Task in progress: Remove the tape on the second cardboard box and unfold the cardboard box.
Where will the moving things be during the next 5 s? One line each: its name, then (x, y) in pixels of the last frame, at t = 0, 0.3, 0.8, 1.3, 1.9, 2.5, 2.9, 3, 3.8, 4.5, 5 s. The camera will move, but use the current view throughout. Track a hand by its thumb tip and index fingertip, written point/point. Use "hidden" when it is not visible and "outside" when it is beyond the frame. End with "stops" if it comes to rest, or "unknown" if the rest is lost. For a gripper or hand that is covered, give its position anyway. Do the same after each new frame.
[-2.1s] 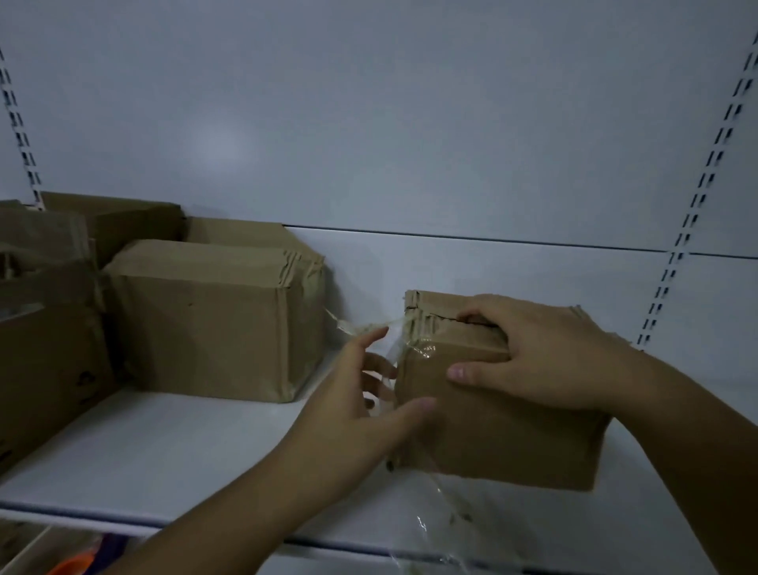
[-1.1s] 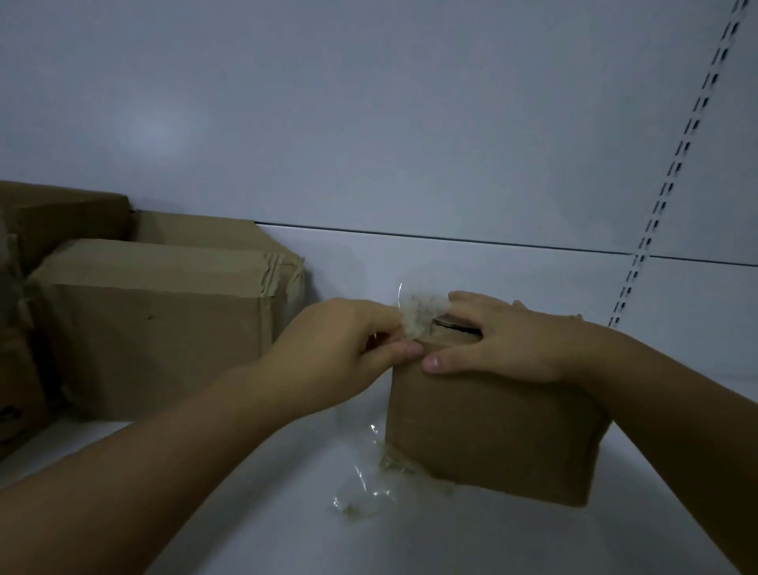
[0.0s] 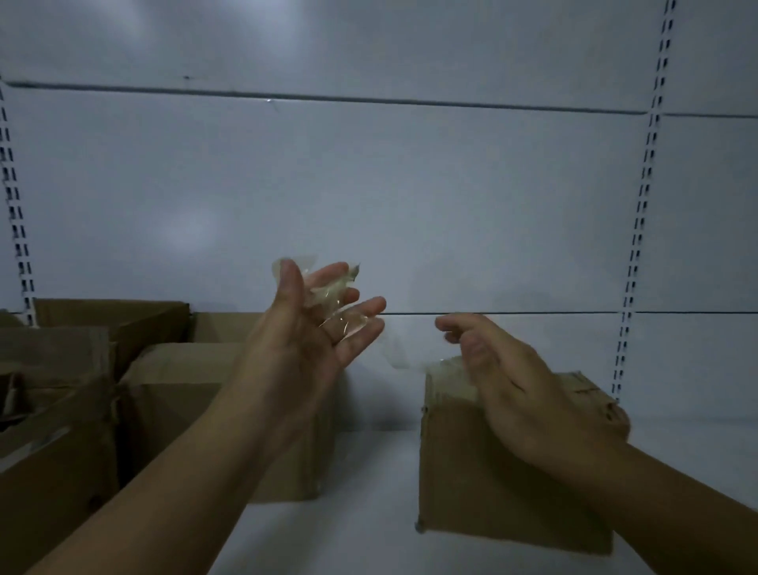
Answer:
strip of clear packing tape: (332, 302) (405, 356) (412, 420) (522, 516) outside outside outside outside outside hidden hidden
left hand: (283, 268)/(354, 268) (293, 304)/(401, 316) (402, 421)/(415, 393) (528, 513)/(536, 488) outside outside outside outside outside outside outside
right hand: (463, 329)/(428, 322) (447, 356)/(445, 360) (470, 426)/(457, 390) (520, 535)/(538, 508) outside outside outside outside outside outside outside

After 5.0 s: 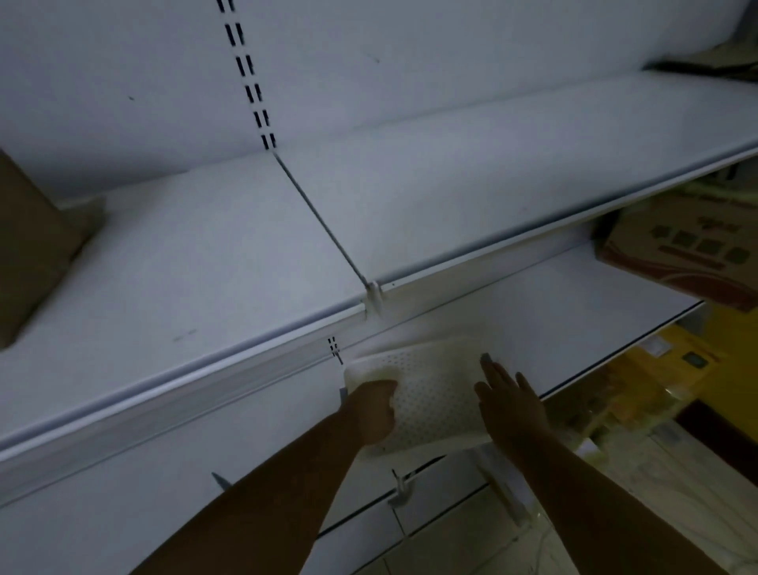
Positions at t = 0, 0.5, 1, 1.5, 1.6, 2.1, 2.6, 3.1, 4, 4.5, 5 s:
small cardboard box with white label and red-blue sticker: (33, 243) (33, 243) (33, 243) (33, 243) (33, 243) (33, 243) (11, 239) (24, 247) outside (27, 217) (56, 225)
strip of clear packing tape: hidden (372, 388) (391, 388) hidden hidden hidden hidden hidden hidden hidden hidden
white perforated plastic basket: (420, 397) (412, 410) (418, 406) (375, 504) (375, 504) (375, 504) hidden hidden hidden hidden hidden
left hand: (388, 400)/(394, 373) (349, 388)/(381, 376) (388, 385)/(386, 376) (461, 432)/(464, 379) (540, 461)/(549, 388) unknown
right hand: (482, 396)/(473, 377) (451, 419)/(449, 383) (454, 431)/(455, 396) (474, 474)/(485, 405) (513, 482)/(522, 402) (224, 23)/outside outside outside unknown

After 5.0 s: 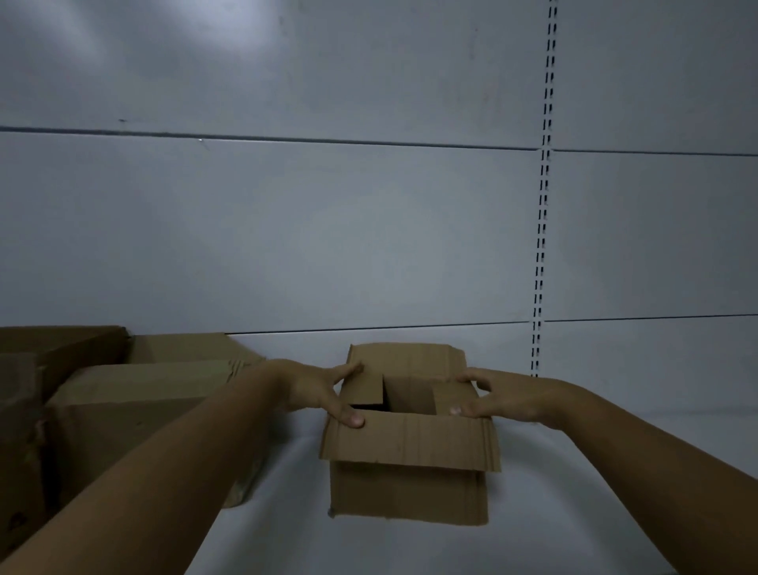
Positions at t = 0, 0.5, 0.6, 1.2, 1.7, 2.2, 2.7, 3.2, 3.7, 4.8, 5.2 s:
small cardboard box with white label and red-blue sticker: (410, 441) (401, 444) (398, 441) (403, 436) (404, 437) (409, 437) (410, 439) (419, 439) (426, 446) (420, 468) (426, 481)
left hand: (366, 421)/(360, 363) (389, 371)/(357, 353) (397, 392)/(366, 350) (313, 383)/(324, 371) (334, 380)/(336, 393) (348, 396)/(340, 388) (348, 388)/(339, 370) (386, 443)/(351, 384) (390, 442)/(378, 414) (313, 471)/(326, 461) (382, 452)/(390, 451)
right hand: (444, 408)/(451, 373) (442, 399)/(451, 362) (428, 396)/(441, 368) (430, 404)/(454, 390) (454, 401)/(445, 374) (459, 398)/(452, 381) (461, 402)/(476, 373) (472, 408)/(477, 402) (490, 404)/(505, 406) (439, 476)/(442, 488) (414, 508)/(406, 484)

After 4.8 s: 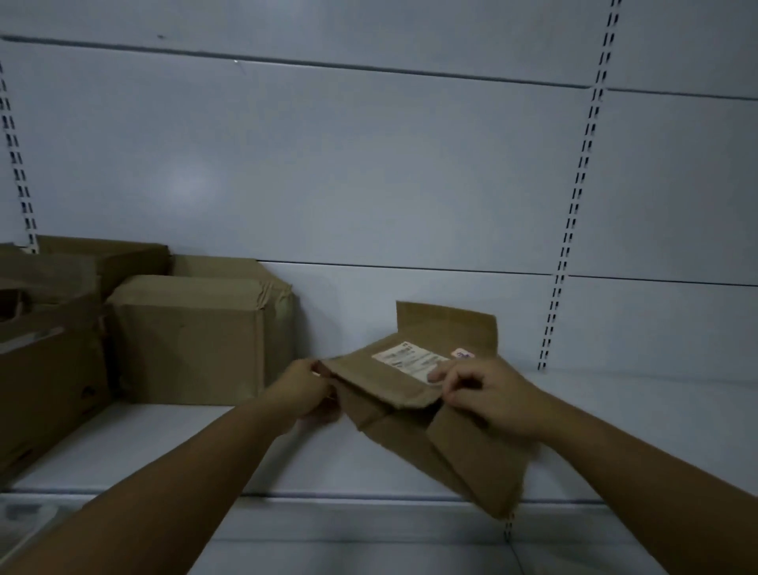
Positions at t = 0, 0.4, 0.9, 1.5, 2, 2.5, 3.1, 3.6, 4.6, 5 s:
small cardboard box with white label and red-blue sticker: (426, 397) (431, 409) (445, 446) (445, 446) (705, 560) outside outside outside outside outside
left hand: (330, 385)/(342, 378) (393, 375)/(400, 376) (419, 396)/(413, 374) (385, 388)/(363, 374) (574, 406)/(558, 407) outside outside outside outside unknown
right hand: (443, 397)/(445, 406) (418, 424)/(413, 406) (459, 423)/(444, 416) (510, 446)/(540, 446) outside outside outside outside outside unknown

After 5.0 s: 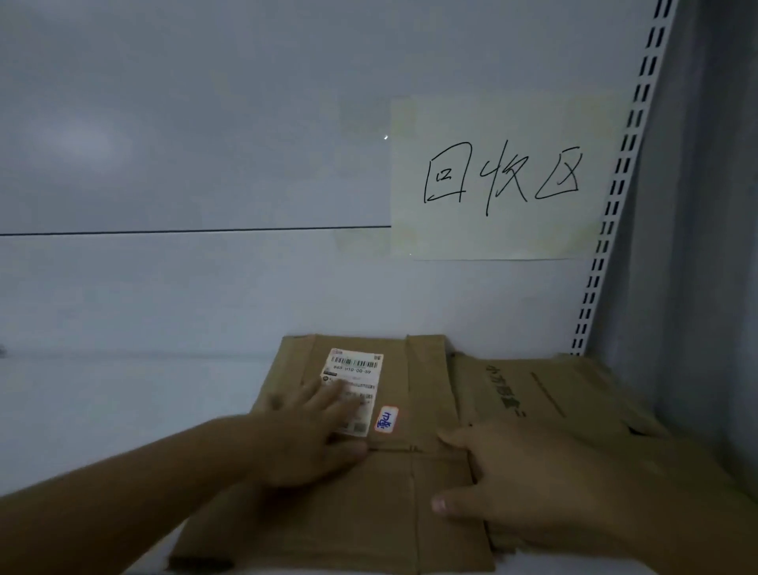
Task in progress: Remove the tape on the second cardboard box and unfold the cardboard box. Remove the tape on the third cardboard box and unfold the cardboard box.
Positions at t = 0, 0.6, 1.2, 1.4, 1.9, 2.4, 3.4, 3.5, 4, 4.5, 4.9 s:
small cardboard box with white label and red-blue sticker: (353, 450) (365, 459) (375, 458) (351, 459) (348, 464) (321, 462) hidden hidden hidden hidden hidden

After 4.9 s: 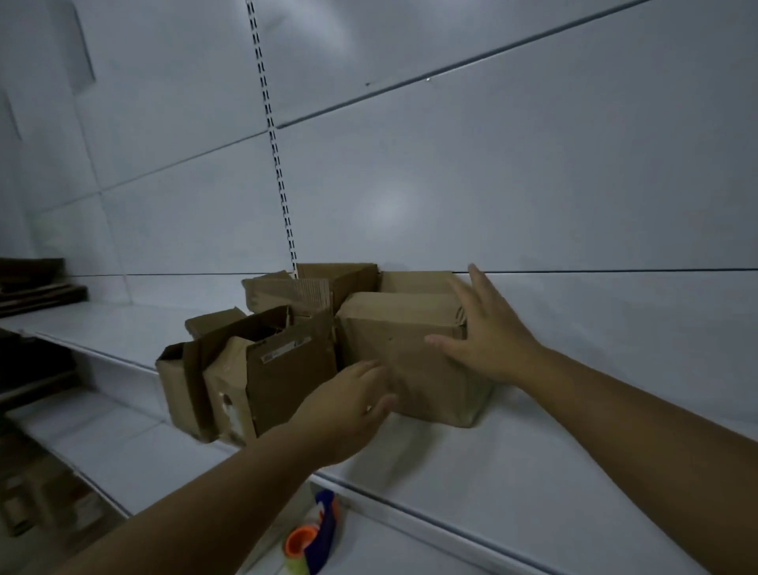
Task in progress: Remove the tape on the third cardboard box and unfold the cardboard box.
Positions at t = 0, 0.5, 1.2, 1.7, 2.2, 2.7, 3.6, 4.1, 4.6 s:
taped cardboard box with white-yellow label: (415, 350) (449, 348) (490, 324) (469, 326) (508, 371) (520, 408) (497, 413) (484, 411) (486, 409)
left hand: (398, 391)/(396, 362) (377, 365)/(386, 385) (414, 354)/(436, 361) (415, 337)/(459, 355) (423, 381)/(423, 366) (439, 418)/(439, 388) (442, 328)/(466, 349) stops
right hand: (425, 334)/(447, 270) (445, 304)/(474, 304) (517, 348)/(538, 341) (522, 383)/(509, 365) (542, 411)/(550, 414) (493, 307)/(482, 302) (539, 323)/(528, 312) (446, 394)/(452, 346) (482, 405)/(456, 354)

